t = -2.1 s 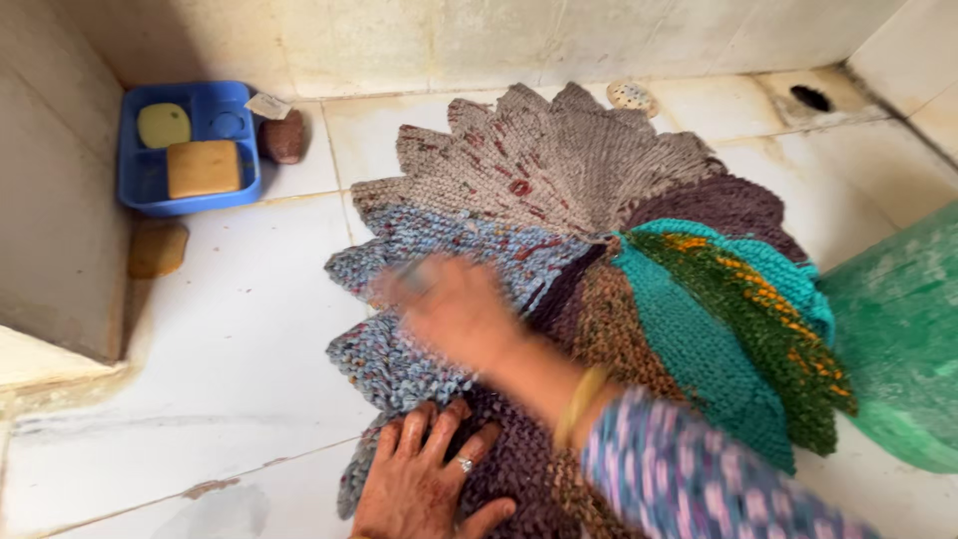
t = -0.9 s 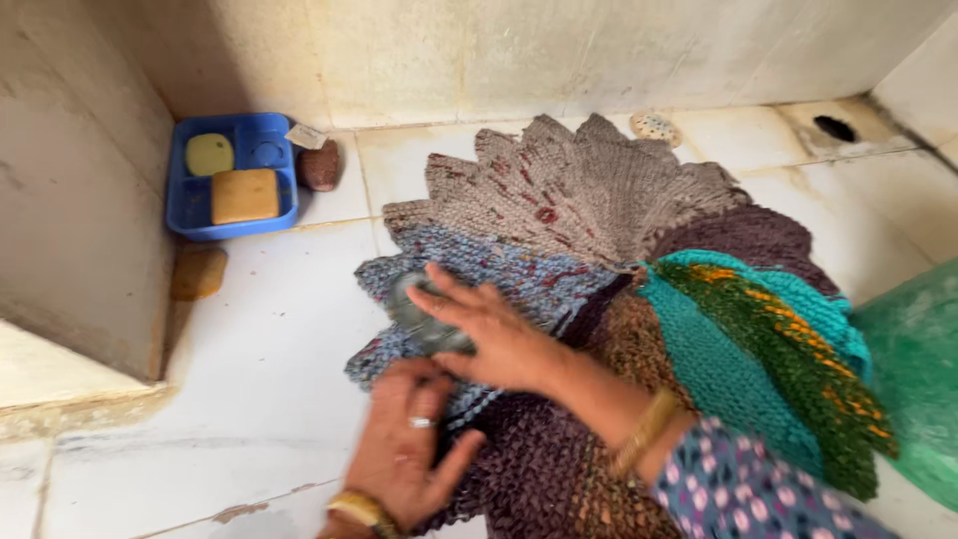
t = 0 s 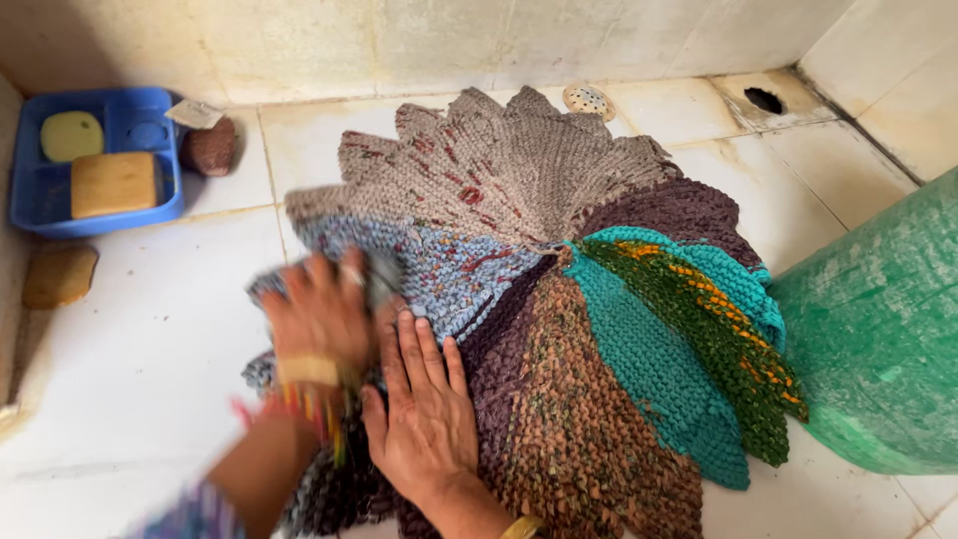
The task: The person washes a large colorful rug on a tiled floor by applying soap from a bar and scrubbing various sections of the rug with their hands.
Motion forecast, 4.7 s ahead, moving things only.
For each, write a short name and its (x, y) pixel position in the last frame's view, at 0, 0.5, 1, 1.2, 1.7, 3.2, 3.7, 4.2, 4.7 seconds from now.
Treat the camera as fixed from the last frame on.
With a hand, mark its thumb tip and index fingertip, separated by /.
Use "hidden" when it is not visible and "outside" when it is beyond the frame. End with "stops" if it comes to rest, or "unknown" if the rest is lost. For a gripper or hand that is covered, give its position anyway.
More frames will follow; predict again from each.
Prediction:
gray oval scrub brush: (371, 280) (262, 234) (223, 246) (308, 261) (279, 275) (280, 270) (341, 303) (386, 314) (392, 312)
left hand: (398, 295)/(347, 247) (299, 227)/(213, 225) (262, 253)/(186, 219) (338, 290)/(282, 245) (313, 295)/(238, 256) (305, 295)/(243, 241) (363, 331)/(320, 265) (410, 342)/(366, 279) (415, 351)/(375, 280)

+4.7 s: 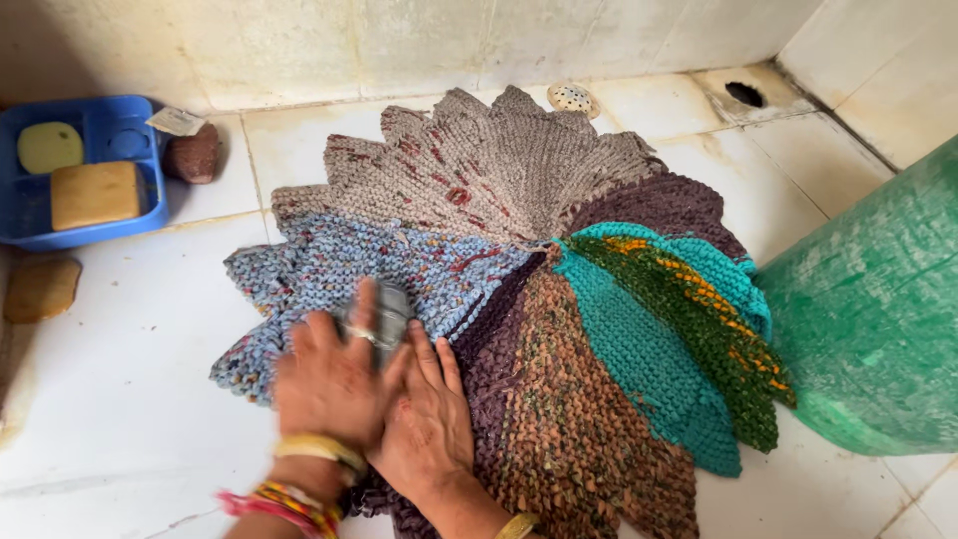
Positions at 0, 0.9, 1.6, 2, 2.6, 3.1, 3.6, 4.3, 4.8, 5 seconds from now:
gray oval scrub brush: (379, 317) (237, 279) (273, 271) (289, 260) (277, 260) (358, 317) (317, 317) (282, 318) (309, 282) (281, 303)
left hand: (404, 355)/(361, 285) (272, 295)/(198, 246) (313, 300)/(251, 243) (320, 281)/(259, 231) (307, 284)/(239, 232) (364, 364)/(321, 288) (386, 437)/(284, 325) (361, 394)/(258, 340) (352, 393)/(243, 344) (352, 394)/(234, 347)
right hand: (366, 398)/(393, 337) (364, 391)/(386, 334) (366, 394)/(388, 336) (370, 389)/(391, 332) (366, 388)/(388, 330) (383, 377)/(409, 320) (348, 359)/(281, 295) (285, 351)/(248, 289) (305, 325)/(273, 269) (284, 354)/(249, 294)

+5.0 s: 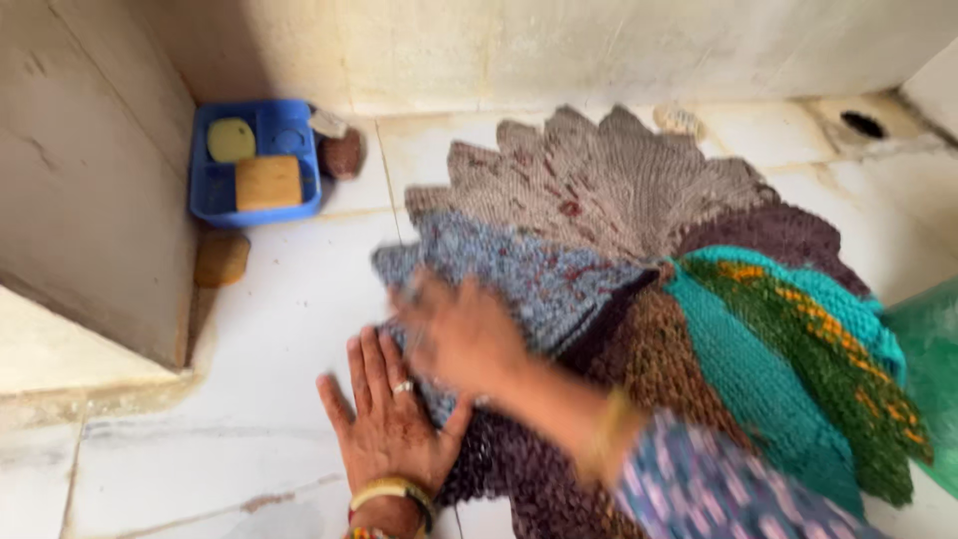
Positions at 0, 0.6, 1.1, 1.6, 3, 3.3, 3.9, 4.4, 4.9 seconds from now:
multicolored knitted petal rug: (641, 317) (641, 317) (641, 317) (641, 341) stops
gray oval scrub brush: (419, 304) (452, 301) (524, 288) (504, 352) (406, 325) (410, 348) (451, 248) (516, 234) (547, 261)
left hand: (475, 395)/(384, 337) (460, 400)/(374, 344) (478, 410)/(452, 339) (483, 481)/(456, 420) (481, 485)/(446, 407) (479, 473)/(454, 411) (476, 470)/(452, 421) (477, 471)/(454, 422) (253, 247)/(234, 219)
right hand: (416, 349)/(394, 293) (446, 330)/(419, 288) (497, 325)/(487, 274) (497, 397)/(476, 325) (396, 355)/(372, 299) (412, 367)/(379, 319) (445, 284)/(431, 245) (497, 264)/(503, 207) (438, 362)/(462, 304)

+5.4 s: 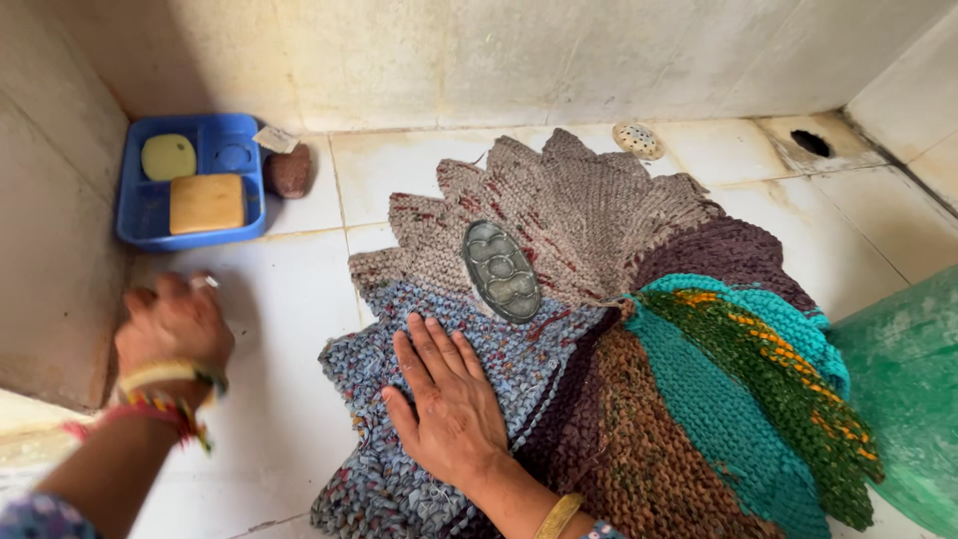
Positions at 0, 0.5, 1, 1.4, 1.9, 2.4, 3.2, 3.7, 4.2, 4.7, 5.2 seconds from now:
multicolored knitted petal rug: (603, 353) (603, 353) (603, 353) (603, 353) (603, 353) (603, 353) (602, 351) (610, 393) (618, 402) stops
gray oval scrub brush: (501, 271) (501, 271) (501, 271) (501, 271) (501, 271) (501, 271) (501, 271) (501, 271) (502, 339) (508, 284) (508, 284)
left hand: (204, 292)/(187, 288) (436, 381)/(435, 329) (444, 364)/(451, 308) (457, 343)/(436, 295) (452, 350)/(430, 298) (447, 285)/(400, 244) (439, 356)/(410, 301) (433, 404)/(409, 345) (457, 487)/(427, 410) (431, 351)/(402, 294) (418, 450)/(392, 382)
right hand: (389, 390)/(404, 331) (446, 395)/(459, 336) (454, 394)/(465, 337) (458, 398)/(468, 341) (461, 396)/(470, 343) (456, 399)/(470, 344) (455, 416)/(474, 356) (491, 538)/(494, 467) (478, 463)/(478, 397) (462, 386)/(474, 328) (462, 385)/(474, 326)

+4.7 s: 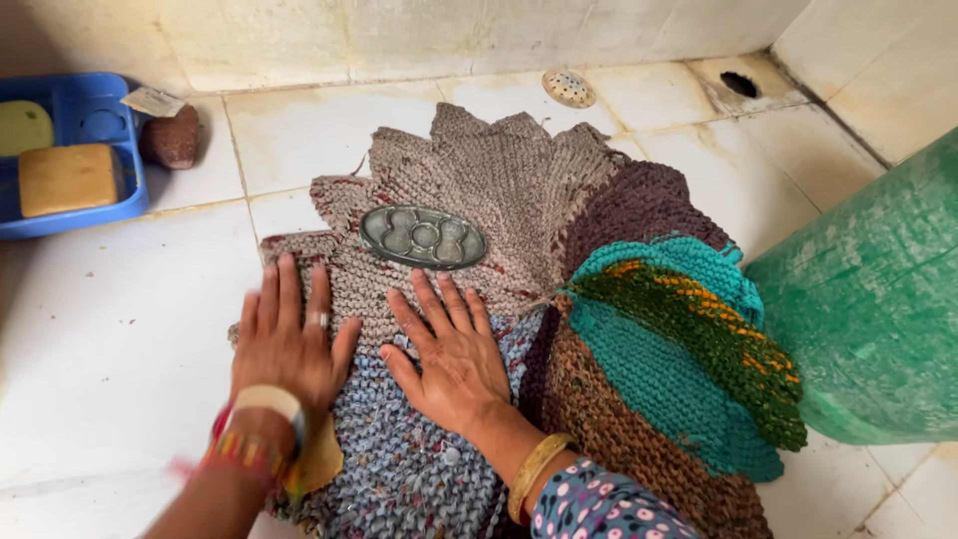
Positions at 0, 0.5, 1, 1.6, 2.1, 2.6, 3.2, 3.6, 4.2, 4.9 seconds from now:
left hand: (351, 316)/(315, 259) (346, 417)/(311, 352) (394, 421)/(362, 351) (393, 381)/(363, 318) (359, 261)/(322, 213) (354, 299)/(308, 241) (345, 424)/(324, 350) (378, 290)/(345, 237) (372, 267)/(313, 221) (364, 283)/(307, 229)
right hand: (385, 347)/(395, 286) (385, 346)/(394, 284) (392, 348)/(397, 289) (400, 342)/(398, 292) stops

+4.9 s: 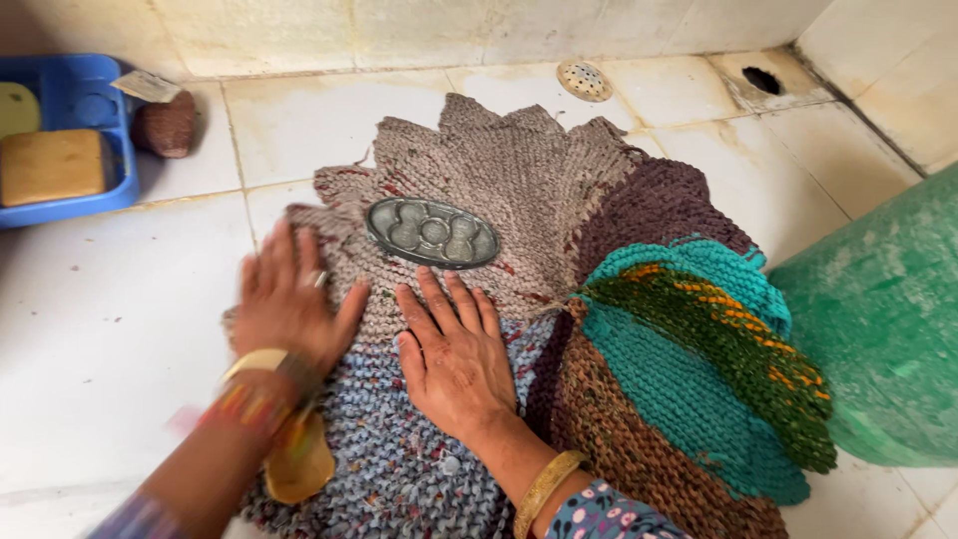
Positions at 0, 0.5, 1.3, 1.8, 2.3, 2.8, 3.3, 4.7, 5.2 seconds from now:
multicolored knitted petal rug: (552, 350) (552, 350) (552, 350) (552, 350) (544, 337) (543, 343) (529, 376) (538, 388) (538, 388)
thin worn amber soap bar: (299, 460) (299, 460) (299, 460) (266, 464) hidden hidden hidden (440, 229) (440, 229)
left hand: (365, 280)/(307, 222) (380, 416)/(368, 340) (330, 315)/(311, 305) (397, 518)/(402, 484) (303, 531)/(333, 453) (377, 475)/(379, 421) (332, 451)/(308, 378) (422, 329)/(392, 267) (451, 302)/(434, 232)
right hand: (404, 337)/(404, 287) (407, 335)/(409, 286) (401, 332)/(403, 283) (253, 521)/(243, 438) (312, 407)/(291, 361) (366, 359)/(320, 341) (344, 310)/(303, 278) (448, 318)/(479, 264) (454, 317)/(475, 270)

